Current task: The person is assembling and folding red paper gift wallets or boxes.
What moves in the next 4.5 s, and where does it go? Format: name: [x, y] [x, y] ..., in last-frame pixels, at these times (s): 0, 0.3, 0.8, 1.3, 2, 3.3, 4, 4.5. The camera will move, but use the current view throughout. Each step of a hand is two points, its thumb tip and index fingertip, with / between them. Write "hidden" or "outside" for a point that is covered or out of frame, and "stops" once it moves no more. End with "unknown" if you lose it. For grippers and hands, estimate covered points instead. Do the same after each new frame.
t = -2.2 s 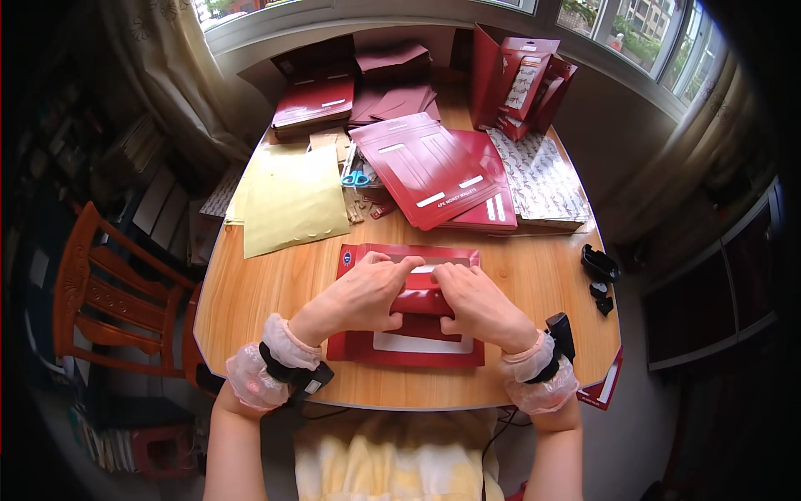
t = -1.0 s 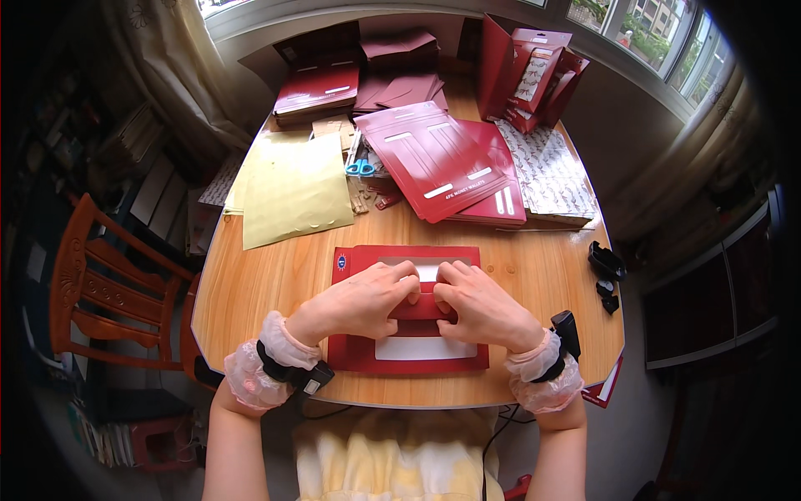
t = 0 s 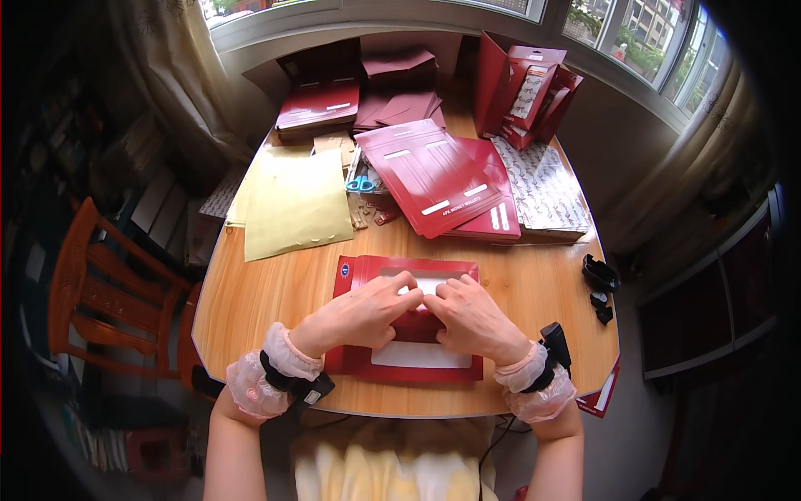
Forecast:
left hand: [387, 326]/[413, 305] [387, 324]/[410, 307] [399, 330]/[405, 310] [405, 334]/[401, 316] [406, 334]/[402, 317] [389, 327]/[405, 290] [384, 321]/[400, 298] [387, 319]/[405, 294]
right hand: [444, 324]/[431, 310] [444, 327]/[442, 312] [433, 337]/[445, 319] [434, 342]/[449, 327] [430, 342]/[440, 328] [400, 332]/[403, 326] [454, 338]/[458, 332] [399, 336]/[401, 329]

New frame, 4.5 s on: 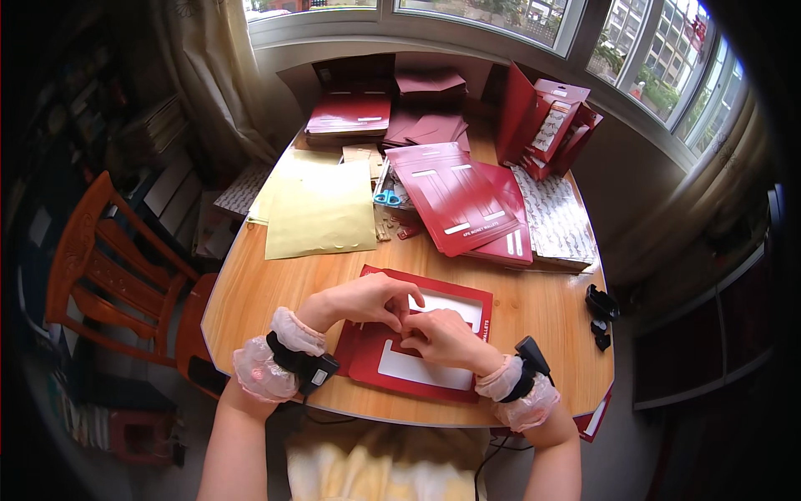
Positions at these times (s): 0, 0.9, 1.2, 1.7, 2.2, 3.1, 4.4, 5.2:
left hand: [399, 329]/[419, 307] [400, 331]/[423, 306] [402, 334]/[423, 309] [400, 337]/[412, 328] [395, 336]/[409, 327] [396, 337]/[411, 312] [403, 310]/[409, 292] [405, 282]/[409, 282]
right hand: [409, 346]/[411, 340] [424, 348]/[429, 343] [432, 347]/[437, 341] [446, 350]/[451, 344] [461, 353]/[466, 346] [438, 350]/[445, 345] [438, 350]/[442, 330] [440, 340]/[448, 327]

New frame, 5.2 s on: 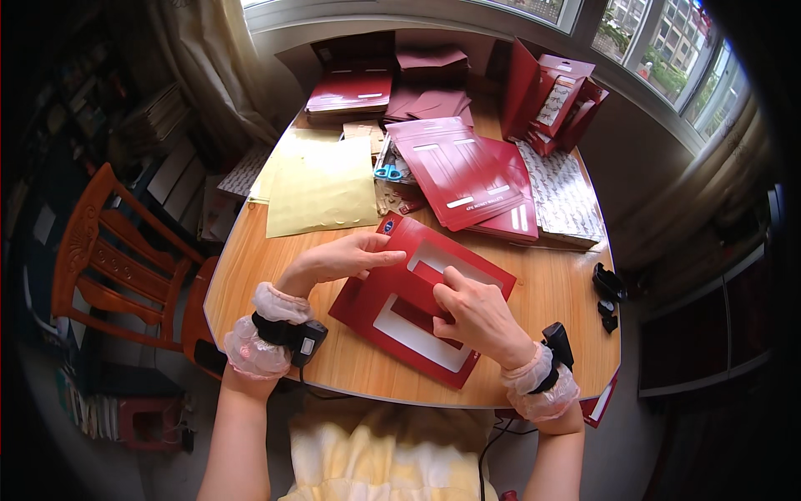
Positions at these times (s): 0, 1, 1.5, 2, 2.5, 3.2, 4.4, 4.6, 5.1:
red gift box with two open windows: [422, 297] [416, 285] [474, 230] [459, 239] [446, 252] [436, 250] [433, 257] [442, 259] [438, 268]
left hand: [404, 257]/[409, 257] [404, 267]/[413, 236] [334, 170]/[358, 172] [405, 231]/[410, 215] [412, 231]/[418, 225] [394, 223]/[423, 231] [404, 274]/[434, 263] [407, 301]/[432, 267] [396, 314]/[426, 283]
right hand: [441, 318]/[450, 304] [446, 307]/[451, 292] [482, 263]/[501, 265] [455, 268]/[475, 268] [436, 277]/[457, 274] [429, 277]/[455, 274] [444, 276]/[462, 263] [459, 279]/[468, 260] [445, 286]/[457, 277]

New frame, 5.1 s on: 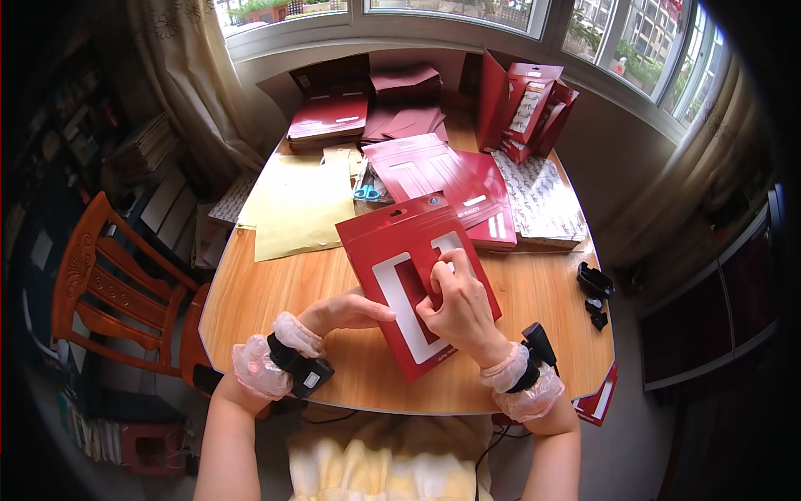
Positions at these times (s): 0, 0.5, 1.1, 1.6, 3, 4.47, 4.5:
red gift box with two open windows: [419, 282] [419, 284] [412, 262] [408, 269] [502, 175] [486, 201] [486, 201]
flat red box blank with four slots: [428, 175] [428, 175] [428, 175] [428, 175] [429, 188] [344, 179] [350, 181]
left hand: [381, 328]/[409, 297] [376, 313]/[406, 287] [370, 284]/[400, 272] [369, 281]/[401, 270] [404, 206]/[406, 199] [358, 236]/[354, 208] [362, 241]/[358, 212]
right hand: [428, 298]/[438, 289] [423, 295]/[439, 288] [432, 275]/[442, 272] [429, 276]/[449, 275] [559, 217]/[550, 214] [513, 225]/[507, 222] [496, 230]/[489, 226]

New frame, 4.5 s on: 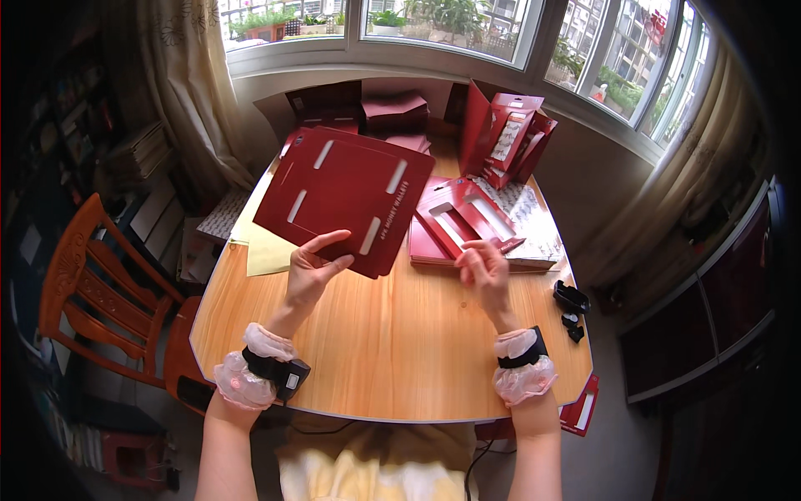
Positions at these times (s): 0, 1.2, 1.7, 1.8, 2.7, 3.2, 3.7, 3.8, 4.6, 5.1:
flat red box blank with four slots: [344, 200] [382, 268] [376, 265] [376, 268] [381, 299] [374, 315] [380, 306] [380, 304] stops
left hand: [347, 259]/[344, 231] [319, 245]/[324, 234] [316, 247]/[316, 236] [322, 250]/[322, 241] [347, 274]/[361, 280] [336, 293]/[330, 306] [373, 357]/[375, 323] [376, 355]/[375, 322] [378, 344]/[374, 323] [385, 333]/[371, 324]
right hand: [473, 249]/[466, 246] [443, 282]/[433, 272] [439, 279]/[429, 272] [440, 279]/[429, 271] [384, 347]/[383, 318] [393, 352]/[392, 336] [400, 347]/[405, 322] [400, 348]/[406, 323] [408, 345]/[413, 331] [413, 334]/[419, 329]

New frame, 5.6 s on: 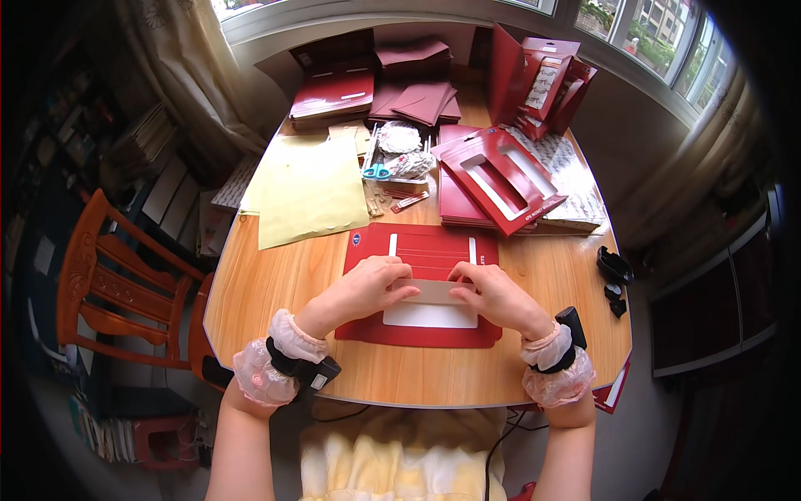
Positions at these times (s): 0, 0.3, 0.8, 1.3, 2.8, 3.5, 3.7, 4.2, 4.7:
left hand: [417, 292]/[404, 283] [414, 294]/[400, 281] [408, 293]/[403, 276] [410, 299]/[404, 273] [417, 305]/[443, 307] [395, 298]/[421, 302] [398, 297]/[414, 292] [422, 293]/[415, 279] [422, 299]/[415, 281]
right hand: [452, 294]/[454, 282] [454, 290]/[458, 276] [444, 301]/[416, 293] [433, 313]/[414, 292] [480, 307]/[462, 297] [448, 296]/[456, 289] [447, 297]/[451, 286] [447, 296]/[453, 280] [451, 297]/[456, 280]

